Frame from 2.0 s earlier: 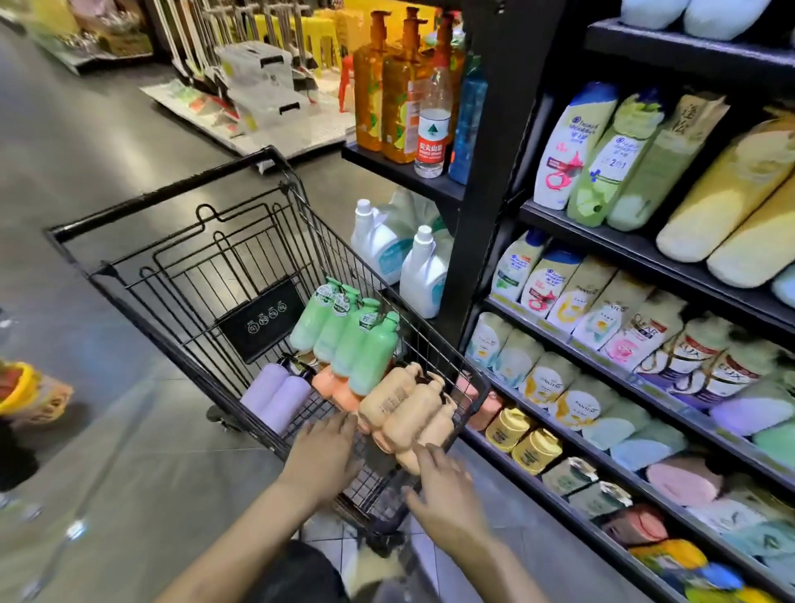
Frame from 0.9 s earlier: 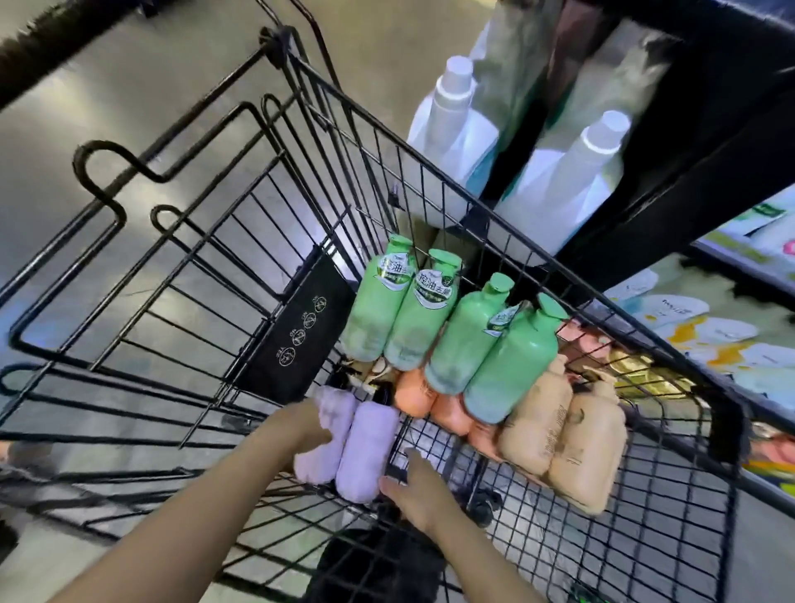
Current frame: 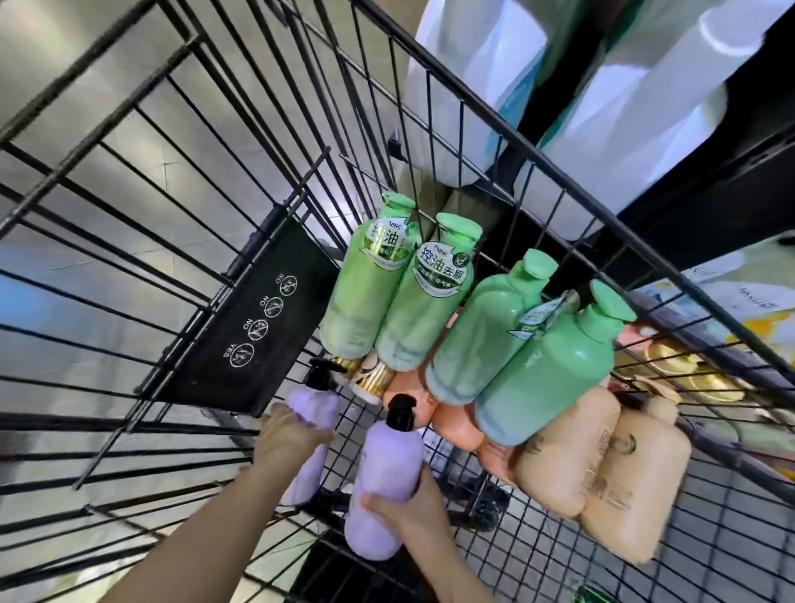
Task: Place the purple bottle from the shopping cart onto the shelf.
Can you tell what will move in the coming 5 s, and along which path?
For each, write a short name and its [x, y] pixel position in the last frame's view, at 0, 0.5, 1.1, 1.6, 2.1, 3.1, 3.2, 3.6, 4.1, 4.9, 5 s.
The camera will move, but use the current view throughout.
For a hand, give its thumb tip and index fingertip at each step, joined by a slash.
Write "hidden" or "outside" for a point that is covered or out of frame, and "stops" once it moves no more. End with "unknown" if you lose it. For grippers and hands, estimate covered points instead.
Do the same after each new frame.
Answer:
purple pump bottle: [308, 435] [323, 470] hidden hidden hidden hidden hidden hidden hidden hidden hidden
purple pump bottle: [384, 485] [420, 509] outside hidden hidden hidden hidden hidden hidden hidden hidden
left hand: [332, 425]/[290, 413] [359, 476]/[322, 432] unknown
right hand: [358, 502]/[391, 462] [393, 535]/[423, 479] unknown

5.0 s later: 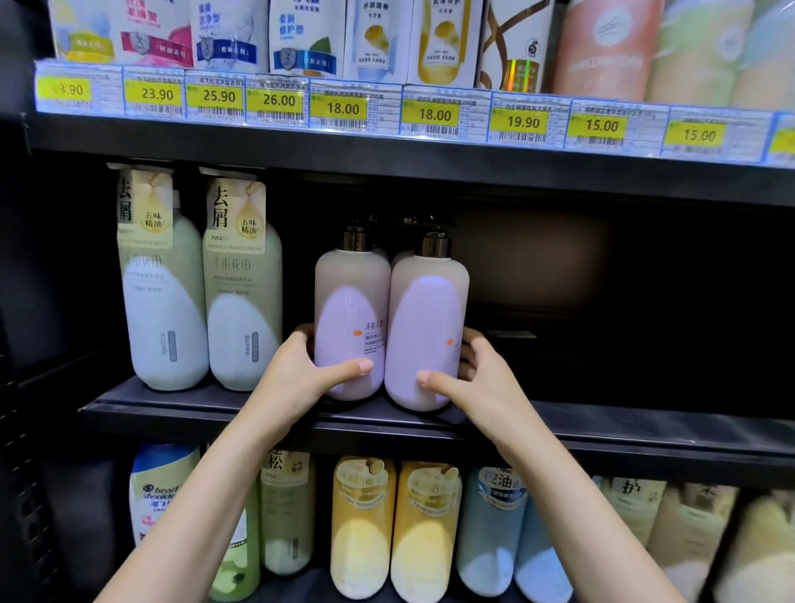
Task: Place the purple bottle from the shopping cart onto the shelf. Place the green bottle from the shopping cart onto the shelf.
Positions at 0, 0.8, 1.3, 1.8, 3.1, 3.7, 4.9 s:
left hand: [371, 366]/[336, 333] [365, 364]/[330, 327] [362, 365]/[335, 329] [354, 437]/[319, 363] unknown
right hand: [414, 378]/[443, 329] [398, 376]/[449, 329] [396, 378]/[448, 332] [417, 437]/[461, 380] unknown

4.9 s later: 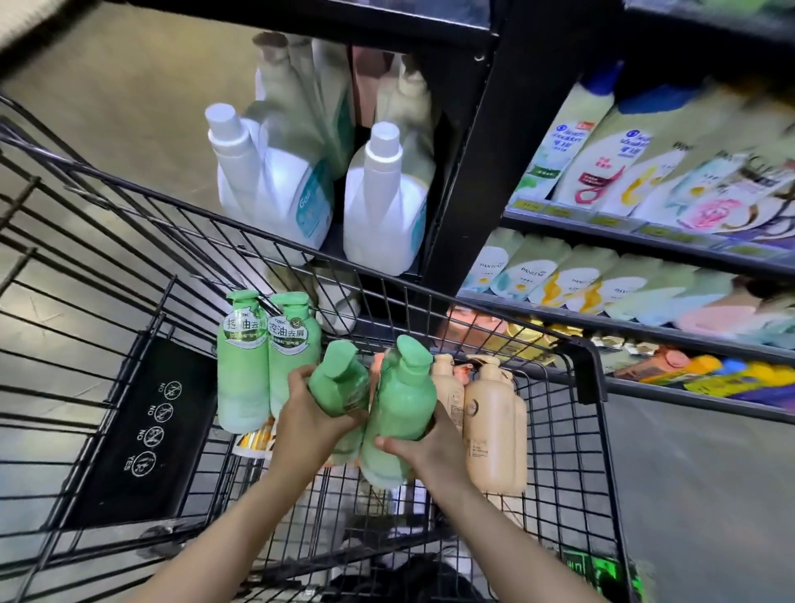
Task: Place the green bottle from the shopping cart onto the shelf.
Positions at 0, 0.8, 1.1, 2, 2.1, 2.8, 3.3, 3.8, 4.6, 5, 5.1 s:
green pump bottle: [339, 400] outside hidden hidden hidden hidden hidden hidden hidden hidden hidden
green pump bottle: [399, 414] outside outside hidden hidden hidden hidden hidden hidden hidden hidden
left hand: [367, 416]/[323, 373] outside unknown
right hand: [373, 447]/[406, 402] outside outside unknown

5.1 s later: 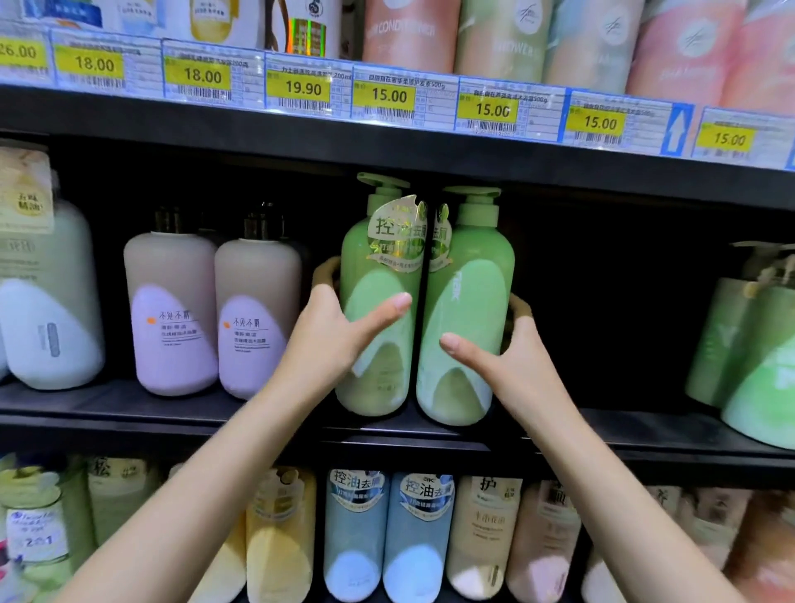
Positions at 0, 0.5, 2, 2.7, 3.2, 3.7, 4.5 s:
green pump bottle: [378, 305] [375, 304] [369, 293] [371, 292] [371, 284] stops
green pump bottle: [465, 313] [459, 312] [438, 298] [432, 296] [430, 292] [428, 290] [424, 289]
left hand: [413, 302]/[357, 265] [397, 347]/[346, 311] [396, 334]/[353, 313] [389, 333]/[351, 307] [387, 322]/[351, 299] [389, 322]/[355, 305] [388, 332]/[345, 306]
right hand: [433, 342]/[482, 294] [437, 361]/[479, 311] [406, 367]/[443, 319] [394, 357]/[438, 312] [395, 353]/[442, 311] [400, 350]/[440, 309] [398, 354]/[446, 317]

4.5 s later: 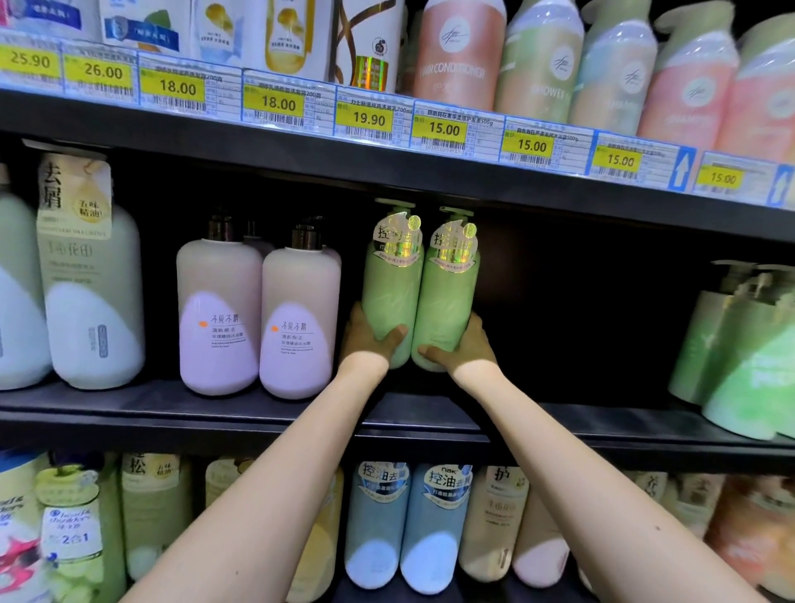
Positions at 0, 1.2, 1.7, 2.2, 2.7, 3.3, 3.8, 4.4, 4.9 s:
green pump bottle: [390, 290] [386, 310] stops
green pump bottle: [445, 296] [446, 313] stops

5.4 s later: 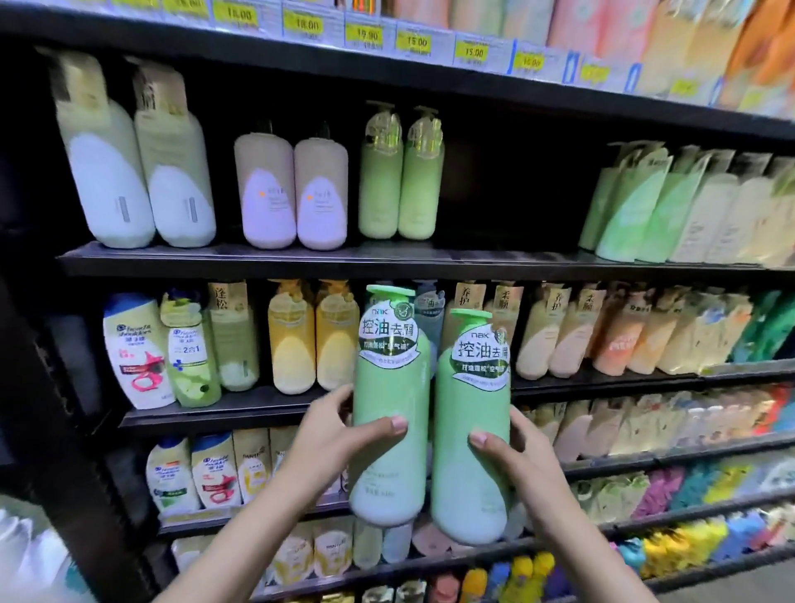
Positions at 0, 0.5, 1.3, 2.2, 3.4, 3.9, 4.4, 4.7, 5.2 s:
green pump bottle: [390, 413] [399, 201] [402, 206] [390, 188] [383, 186] [384, 188] stops
green pump bottle: [471, 431] [464, 210] [463, 200] [443, 193] [434, 188] stops
left hand: [406, 424]/[392, 388] [415, 208]/[405, 192] [420, 205]/[412, 193] [410, 187]/[398, 183] [408, 222]/[369, 202] [407, 220]/[369, 214] [401, 273]/[376, 233] [389, 434]/[372, 381] outside
right hand: [475, 441]/[465, 402] [467, 208]/[461, 197] [467, 198]/[465, 183] [439, 186]/[448, 179] [426, 224]/[436, 203] [427, 226]/[436, 208] [445, 288]/[456, 260] [432, 430]/[439, 388] outside

